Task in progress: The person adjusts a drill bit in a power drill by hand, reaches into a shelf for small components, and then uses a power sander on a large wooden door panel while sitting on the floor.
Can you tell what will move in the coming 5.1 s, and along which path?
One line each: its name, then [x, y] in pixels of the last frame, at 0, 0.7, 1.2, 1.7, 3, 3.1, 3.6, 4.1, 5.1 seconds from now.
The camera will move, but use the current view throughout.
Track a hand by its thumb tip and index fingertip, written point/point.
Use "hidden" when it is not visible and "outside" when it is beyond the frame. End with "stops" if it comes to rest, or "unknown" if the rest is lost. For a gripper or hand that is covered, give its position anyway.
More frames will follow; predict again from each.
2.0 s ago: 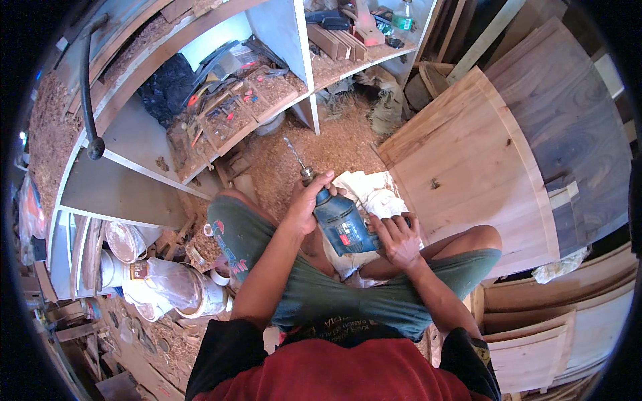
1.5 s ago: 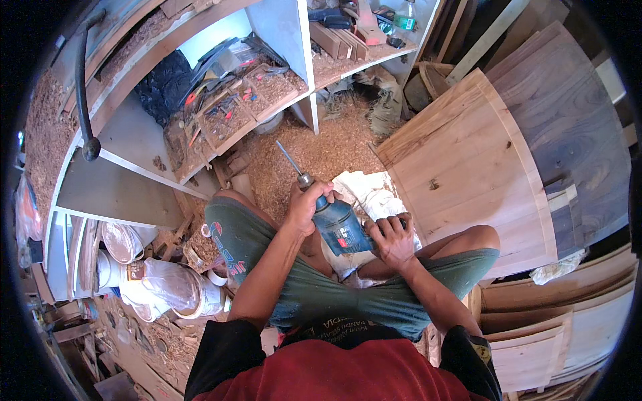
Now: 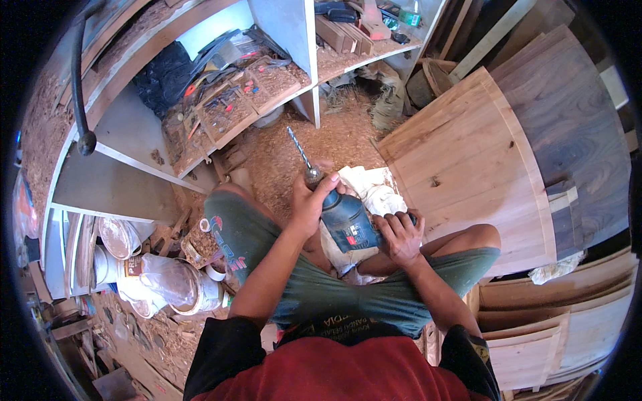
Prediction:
blue power drill: [343, 216] [335, 224] [337, 226] [361, 218] hidden hidden hidden hidden hidden
left hand: [336, 178]/[330, 168] [329, 180]/[324, 194] [309, 172]/[314, 186] [353, 165]/[345, 173] unknown
right hand: [381, 231]/[377, 216] [370, 251]/[371, 228] [372, 246]/[368, 225] [381, 266]/[393, 232] unknown

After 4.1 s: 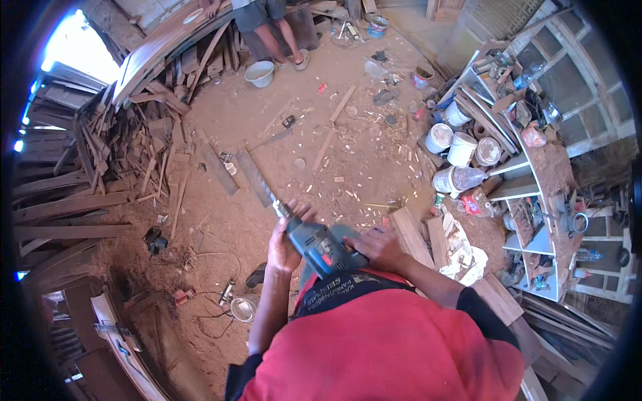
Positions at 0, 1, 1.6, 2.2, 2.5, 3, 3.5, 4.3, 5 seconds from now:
blue power drill: [318, 246] outside outside outside outside outside outside outside outside
left hand: [284, 219]/[300, 204] outside/[316, 3] outside outside outside outside outside outside outside
right hand: [357, 255]/[346, 240] [332, 39]/[331, 29] outside outside outside outside outside outside outside

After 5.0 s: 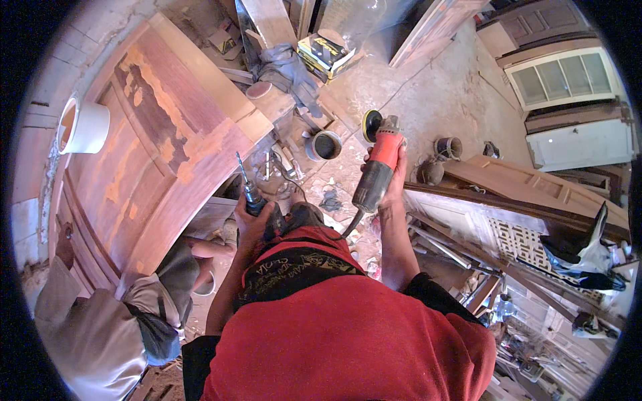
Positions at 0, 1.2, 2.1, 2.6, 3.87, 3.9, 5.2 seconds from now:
blue power drill: [267, 217] [256, 204] [233, 164] [150, 144] [141, 177] [141, 177] [156, 182]
red angle grinder with sanding disc: [383, 155] [347, 152] [398, 152] [398, 180] [246, 109] [244, 109] [359, 148]
left hand: [269, 205]/[260, 194] [264, 198]/[254, 188] [260, 144]/[252, 134] [144, 117]/[147, 111] [230, 111]/[255, 104] [228, 110]/[256, 103] [171, 143]/[164, 136]
right hand: [406, 145]/[378, 144] [363, 142]/[347, 148] [416, 144]/[390, 146] [415, 182]/[391, 174] [246, 109]/[254, 97] [244, 111]/[253, 97] [366, 148]/[370, 141]

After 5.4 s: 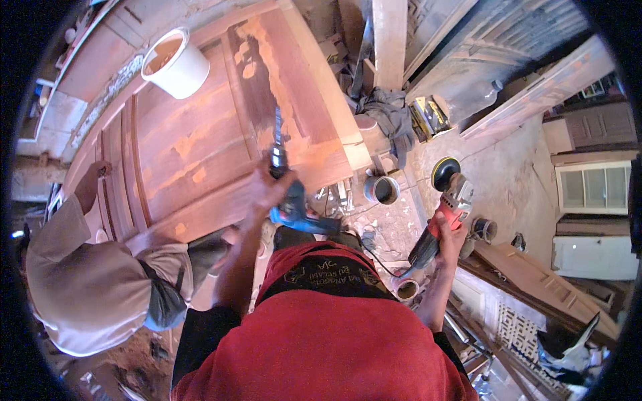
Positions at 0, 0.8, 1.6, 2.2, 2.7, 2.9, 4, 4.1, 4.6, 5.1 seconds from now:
blue power drill: [289, 200] [316, 228] [317, 219] stops
red angle grinder with sanding disc: [446, 217] [376, 186] [370, 181] [361, 182] [358, 186] stops
left hand: [293, 171]/[282, 157] [323, 207]/[309, 202] [328, 199]/[314, 198] [329, 204]/[324, 197] stops
right hand: [442, 214]/[447, 209] [366, 193]/[369, 173] [359, 190]/[363, 171] [352, 196]/[354, 177] [348, 201]/[355, 183] stops

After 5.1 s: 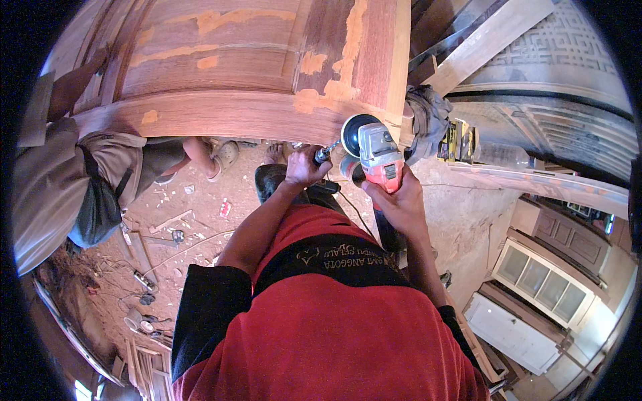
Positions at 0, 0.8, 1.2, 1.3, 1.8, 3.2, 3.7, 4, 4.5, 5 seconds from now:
red angle grinder with sanding disc: [382, 171] [380, 174] [389, 171] [400, 171] [394, 179] [381, 187] [377, 185] [378, 185] [384, 179] [377, 185]
right hand: [367, 185]/[383, 168] [366, 188]/[382, 169] [375, 184]/[389, 168] [382, 181]/[395, 165] [376, 190]/[393, 175] [364, 197]/[385, 177] [362, 196]/[384, 175] [363, 195]/[385, 174] [366, 191]/[390, 173] [362, 197]/[381, 176]

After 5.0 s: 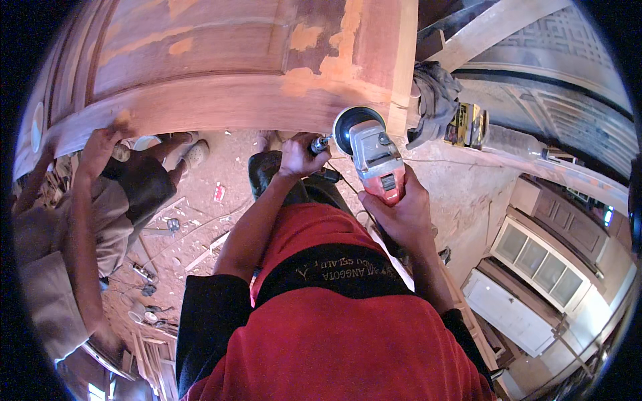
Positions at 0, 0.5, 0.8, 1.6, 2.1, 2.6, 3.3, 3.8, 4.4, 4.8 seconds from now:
blue power drill: [315, 165] [315, 166] [316, 166] [311, 169] [308, 175] [304, 178] [302, 185] [301, 183] [302, 178] [305, 166]
red angle grinder with sanding disc: [383, 179] [383, 177] [383, 176] [434, 169] [425, 180] [423, 188] [432, 188] [438, 192] [421, 185] [404, 179]
left hand: [326, 150]/[319, 141] [327, 151]/[320, 141] [328, 152]/[320, 142] [327, 152]/[319, 141] [327, 157]/[317, 148] [320, 153]/[322, 147] [316, 147]/[320, 151] [321, 169]/[316, 150] [322, 159]/[313, 141] [323, 153]/[319, 140]
right hand: [366, 194]/[388, 169] [366, 193]/[388, 169] [365, 193]/[386, 169] [415, 172]/[430, 160] [408, 185]/[423, 170] [407, 193]/[420, 176] [419, 191]/[431, 174] [427, 193]/[437, 179] [406, 190]/[418, 171] [386, 190]/[400, 168]

